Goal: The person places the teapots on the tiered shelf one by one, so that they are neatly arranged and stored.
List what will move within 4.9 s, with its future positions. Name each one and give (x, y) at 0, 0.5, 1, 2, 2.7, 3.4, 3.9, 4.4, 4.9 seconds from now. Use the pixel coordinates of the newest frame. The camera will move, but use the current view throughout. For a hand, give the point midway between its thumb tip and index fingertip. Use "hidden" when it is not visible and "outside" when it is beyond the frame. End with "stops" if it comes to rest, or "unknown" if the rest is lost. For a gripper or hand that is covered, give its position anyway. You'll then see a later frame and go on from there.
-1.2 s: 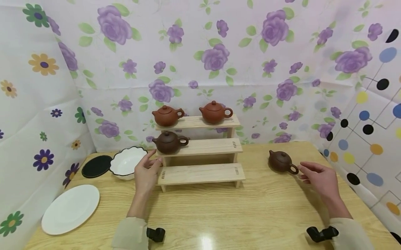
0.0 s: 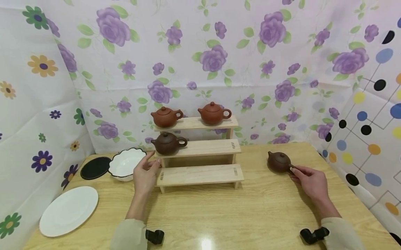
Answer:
dark brown clay teapot: (279, 162) (277, 160) (274, 155) (263, 144) (253, 140) (244, 140) (235, 138) (223, 138) (218, 141)
right hand: (287, 166) (287, 163) (285, 159) (275, 146) (266, 142) (256, 139) (247, 137) (235, 136) (230, 137)

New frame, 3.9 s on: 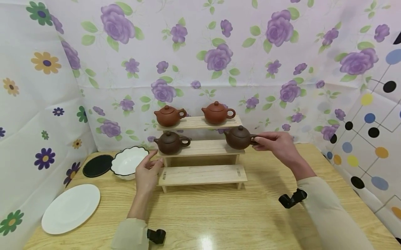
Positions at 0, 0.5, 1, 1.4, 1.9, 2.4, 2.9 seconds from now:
dark brown clay teapot: (239, 138) (227, 139) (221, 141) (218, 141) stops
right hand: (251, 137) (239, 136) (234, 138) (231, 138) stops

